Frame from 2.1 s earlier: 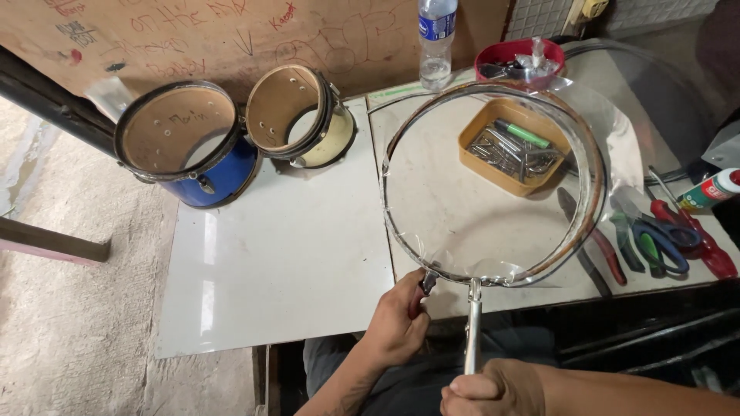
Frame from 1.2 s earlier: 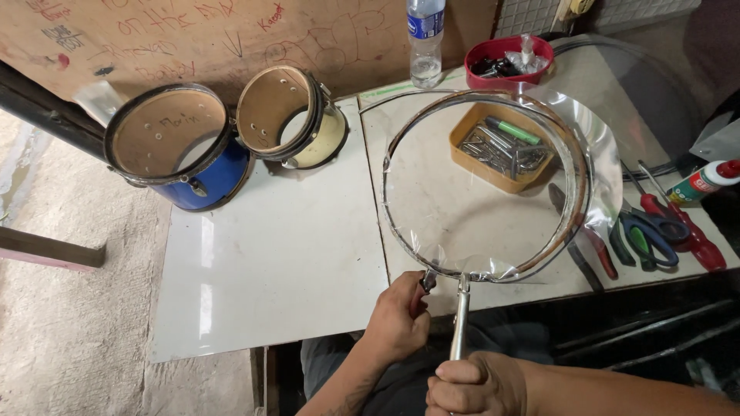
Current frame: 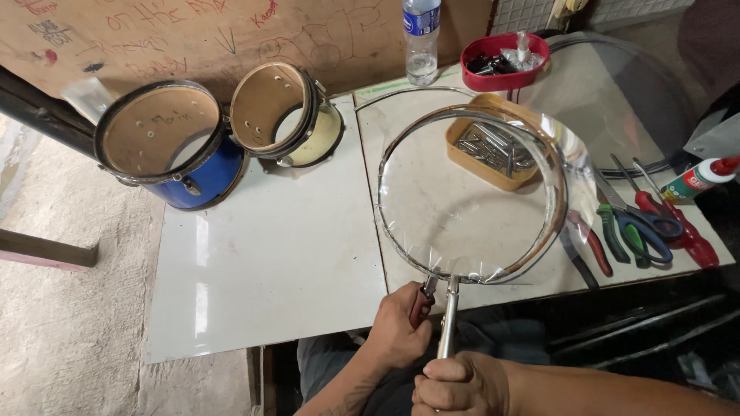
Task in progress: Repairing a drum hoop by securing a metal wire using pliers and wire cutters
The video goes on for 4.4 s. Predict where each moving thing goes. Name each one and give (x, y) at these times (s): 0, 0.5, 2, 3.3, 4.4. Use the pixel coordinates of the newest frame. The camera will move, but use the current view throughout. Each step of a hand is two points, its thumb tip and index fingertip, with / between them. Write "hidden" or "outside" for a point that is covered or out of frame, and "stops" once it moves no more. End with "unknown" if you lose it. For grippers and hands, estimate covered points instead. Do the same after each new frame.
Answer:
metal drum hoop with clear plastic film: (473, 194) (469, 190) (455, 205) (448, 208) (444, 212)
silver locking pliers: (449, 324) (444, 318) (442, 323) (436, 327) (430, 326)
dark red-handled wire cutters: (422, 302) (428, 295) (390, 306) (397, 313) (398, 313)
left hand: (417, 320)/(428, 307) (422, 320)/(427, 307) (389, 342)/(388, 336) (387, 350)/(401, 335) (383, 356)/(386, 351)
right hand: (418, 389)/(415, 404) (417, 407)/(420, 402) outside/(429, 413) outside outside

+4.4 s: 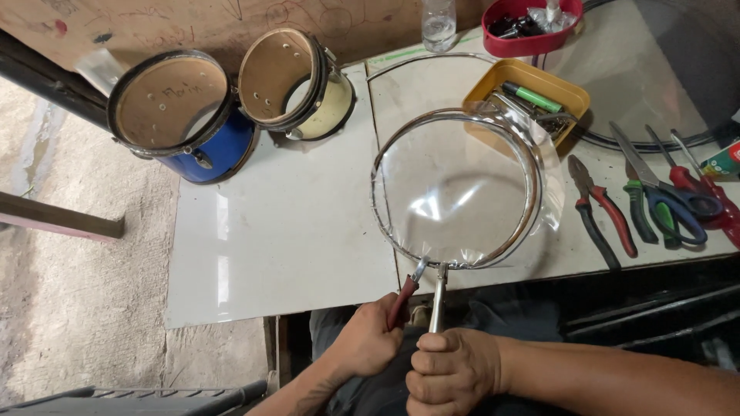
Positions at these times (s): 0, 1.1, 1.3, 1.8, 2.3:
metal drum hoop with clear plastic film: (457, 188) (463, 209) (456, 208) (449, 207) (447, 213)
silver locking pliers: (438, 306) (440, 294) (433, 289) (417, 286) (339, 257)
dark red-handled wire cutters: (406, 292) (355, 267) (338, 253) (329, 257) hidden
left hand: (391, 333)/(394, 328) (351, 288)/(342, 285) (332, 281)/(324, 272) (386, 280)/(422, 295) (349, 295)/(331, 262)
right hand: (413, 396)/(419, 398) (419, 344)/(416, 343) (411, 328)/(407, 332) (391, 322)/(372, 308) (495, 293)/(498, 270)

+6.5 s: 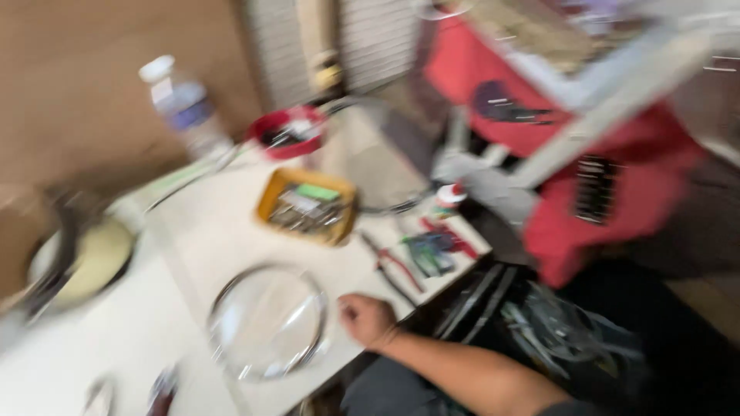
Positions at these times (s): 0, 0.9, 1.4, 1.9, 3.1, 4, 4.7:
silver locking pliers: (99, 399) outside outside outside outside outside outside
left hand: (154, 385)/(128, 398) outside outside outside outside outside outside
right hand: (345, 311)/(338, 300) (329, 307)/(328, 304) (332, 313)/(331, 310) (332, 313)/(330, 310) (330, 314)/(328, 310) (330, 314)/(328, 310) (316, 344)/(330, 356)

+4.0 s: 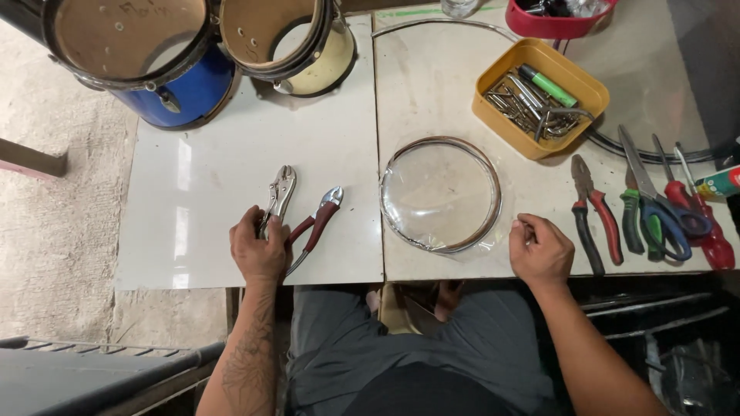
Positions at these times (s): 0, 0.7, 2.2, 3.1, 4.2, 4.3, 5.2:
silver locking pliers: (277, 201) (274, 204) (354, 241) (339, 231) stops
left hand: (279, 218)/(258, 209) (321, 250)/(304, 232) (343, 278)/(336, 268) (422, 270)/(423, 256) (432, 252)/(421, 253) (432, 251)/(424, 252) (319, 258)/(301, 230)
right hand: (520, 222)/(520, 217) (490, 241)/(492, 260) (456, 268)/(465, 237) (463, 247)/(463, 246) (443, 258)/(460, 244) (444, 257)/(459, 245) (451, 254)/(462, 254)

